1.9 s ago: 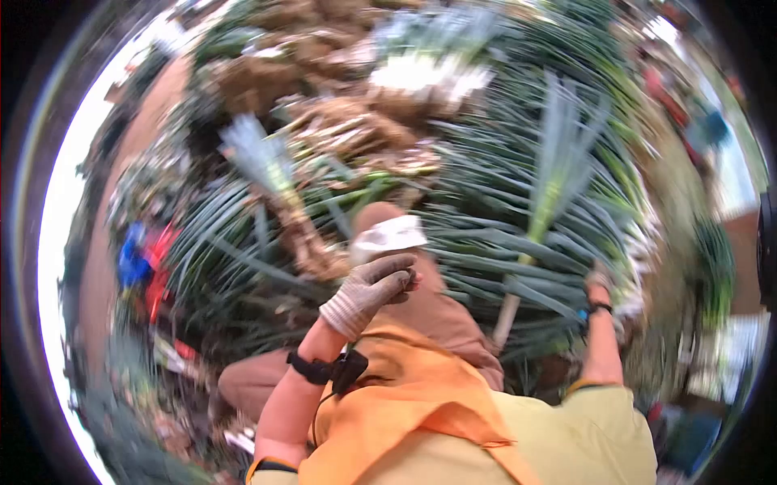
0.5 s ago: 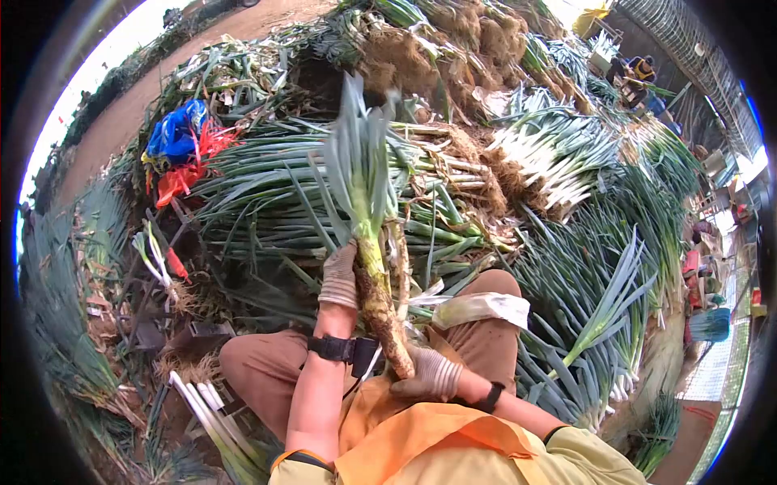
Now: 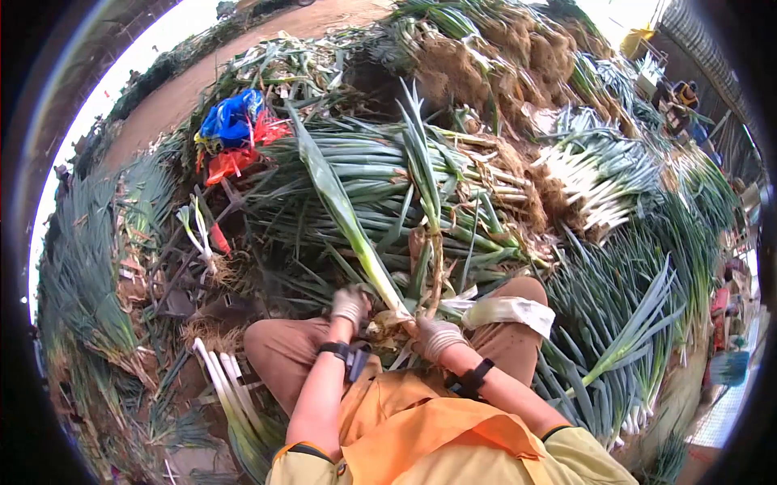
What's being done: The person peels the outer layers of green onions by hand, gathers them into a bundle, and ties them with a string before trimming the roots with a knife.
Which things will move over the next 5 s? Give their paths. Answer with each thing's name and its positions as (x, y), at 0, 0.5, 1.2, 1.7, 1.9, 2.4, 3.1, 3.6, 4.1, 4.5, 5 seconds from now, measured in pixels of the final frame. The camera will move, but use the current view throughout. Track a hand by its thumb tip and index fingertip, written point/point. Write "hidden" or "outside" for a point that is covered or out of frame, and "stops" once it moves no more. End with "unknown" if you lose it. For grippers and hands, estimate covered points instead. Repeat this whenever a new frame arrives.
thick green onion: (358, 240) (350, 242) (296, 225) (281, 256) (272, 240) (233, 259) (242, 293) (242, 290) (238, 294) (239, 292) (248, 291)
left hand: (368, 287)/(371, 295) (367, 309)/(367, 299) (302, 204)/(301, 211) (291, 242)/(292, 249) (277, 218)/(274, 226) (237, 227)/(234, 232) (253, 256)/(251, 263) (258, 258)/(253, 263) (258, 258)/(255, 266) (257, 259)/(254, 266) (244, 267)/(246, 274)
right hand: (414, 342)/(421, 328) (396, 343)/(399, 331) (372, 326)/(358, 315) (522, 402)/(516, 399) (485, 316)/(486, 299) (418, 388)/(414, 382) (365, 368)/(339, 342) (373, 366)/(365, 358) (360, 375)/(344, 359) (365, 368)/(363, 365) (459, 310)/(451, 293)

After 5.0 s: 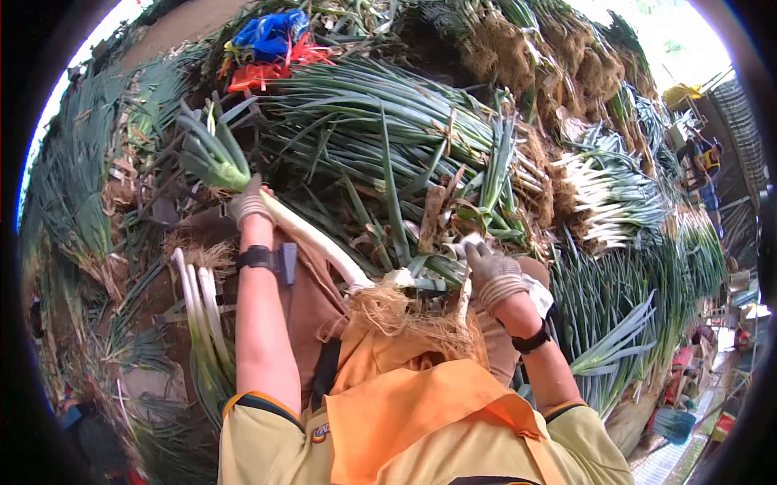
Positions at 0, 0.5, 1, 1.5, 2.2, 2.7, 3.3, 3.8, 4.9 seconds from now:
thick green onion: (261, 198) (271, 195) (282, 168) (360, 140) (407, 179) (274, 121) (262, 165) (278, 242) (548, 231)
left hand: (257, 174)/(256, 183) (268, 170)/(265, 178) (280, 158)/(294, 162) (325, 106)/(368, 86) (400, 158)/(396, 156) (280, 91)/(266, 92) (250, 142)/(258, 145) (249, 242)/(253, 227) (464, 103)/(482, 90)
right hand: (478, 269)/(473, 250) (416, 331)/(409, 320) (364, 307)/(370, 269) (419, 299)/(412, 280) (423, 335)/(428, 325) (480, 342)/(479, 331) (433, 291)/(432, 269) (489, 228)/(486, 216) (513, 315)/(525, 248)

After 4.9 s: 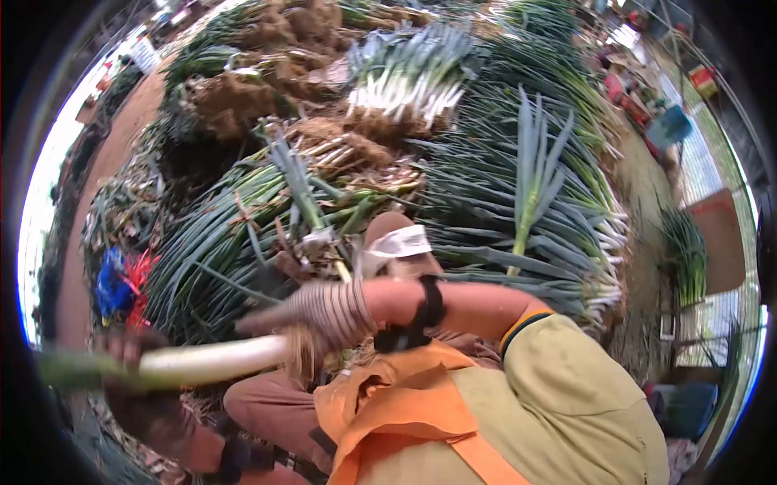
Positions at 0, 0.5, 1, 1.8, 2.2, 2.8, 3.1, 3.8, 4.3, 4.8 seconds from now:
thick green onion: (164, 367) (522, 226) (503, 211) stops
slender green onion: (322, 236) (324, 242) (274, 293) (204, 307) (214, 312) (221, 312) (210, 318) (213, 336) (134, 325) (155, 370)
left hand: (107, 384)/(108, 349) (357, 293)/(357, 294) (312, 357)/(315, 348) (194, 314)/(196, 314) (203, 318)/(208, 322) (260, 339)/(261, 340) (208, 337)/(202, 333) (232, 405)/(235, 396) (98, 330)/(102, 327) (127, 357)/(131, 360)
right hand: (306, 347)/(253, 306) (512, 260)/(520, 255) (277, 300)/(277, 306) (224, 321)/(224, 322) (309, 302)/(307, 287) (301, 373)/(293, 365) (285, 376)/(271, 360) (296, 394)/(283, 382) (180, 349)/(169, 334) (271, 386)/(255, 384)

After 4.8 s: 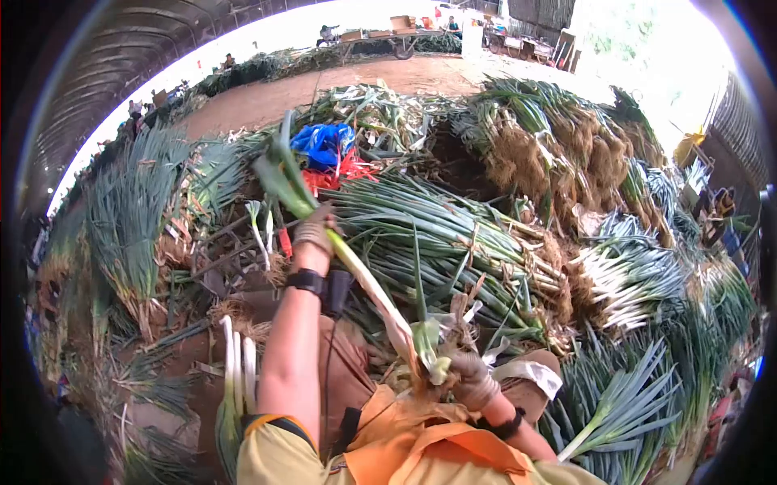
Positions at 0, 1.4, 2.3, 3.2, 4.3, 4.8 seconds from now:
slender green onion: (330, 236) (292, 314) (322, 310) hidden hidden hidden
long green onion: hidden hidden hidden hidden (485, 221) (431, 290)
left hand: (330, 204)/(328, 208) (278, 287)/(279, 297) (302, 270)/(303, 282) (436, 363)/(432, 360) (479, 214)/(486, 221) (405, 325)/(400, 321)
right hand: (439, 365)/(429, 351) (522, 348)/(526, 334) (493, 384)/(496, 362) (512, 304)/(516, 304) (536, 266)/(521, 244) (440, 366)/(442, 360)

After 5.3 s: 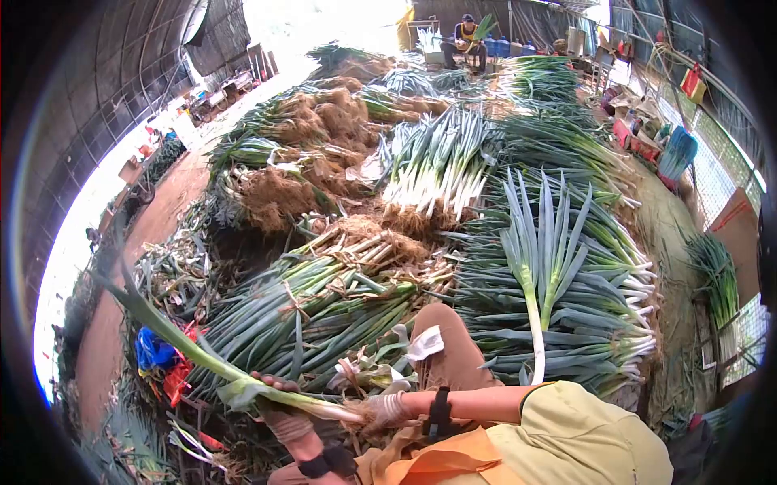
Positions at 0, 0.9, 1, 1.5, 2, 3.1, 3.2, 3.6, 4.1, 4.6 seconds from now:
long green onion: (249, 383) (249, 406) (249, 403) (253, 387) (306, 370) (291, 357) (292, 356) (263, 369) (267, 377) (288, 347)
left hand: (253, 391)/(255, 374) (264, 418)/(260, 401) (262, 421)/(261, 402) (277, 404)/(265, 401) (357, 439)/(353, 433) (298, 429)/(306, 428) (312, 427)/(314, 431) (282, 374)/(286, 365) (298, 392)/(298, 399) (324, 413)/(328, 407)
right hand: (356, 423)/(346, 419) (352, 433)/(348, 429) (350, 426)/(345, 425) (349, 416)/(347, 413) (354, 403)/(356, 401) (362, 399)/(366, 395) (358, 401)/(360, 398) (356, 419)/(354, 413) (362, 403)/(361, 401) (364, 401)/(362, 399)

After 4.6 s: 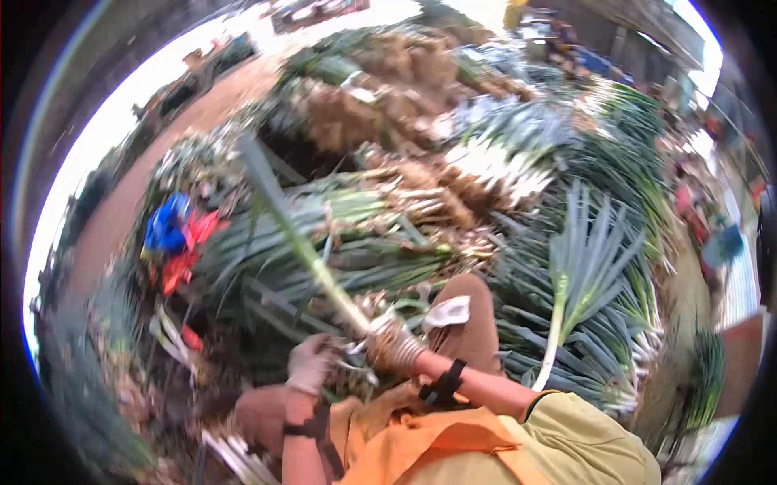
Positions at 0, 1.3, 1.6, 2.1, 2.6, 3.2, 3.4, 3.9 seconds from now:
long green onion: (316, 267) (285, 287) (292, 290) (274, 297) (262, 303) (306, 295) (287, 302) (300, 285)
left hand: (331, 348)/(337, 343) (295, 307)/(300, 291) (292, 305)/(300, 287) (293, 312)/(298, 294) (296, 321)/(302, 313) (330, 335)/(321, 332) (301, 317)/(297, 301) (329, 348)/(326, 338)
right hand: (373, 348)/(371, 345) (371, 370)/(362, 364) (376, 360)/(362, 359) (381, 371)/(373, 370) (378, 372)/(368, 367) (393, 377)/(378, 367) (374, 383)/(361, 373) (377, 370)/(365, 367)

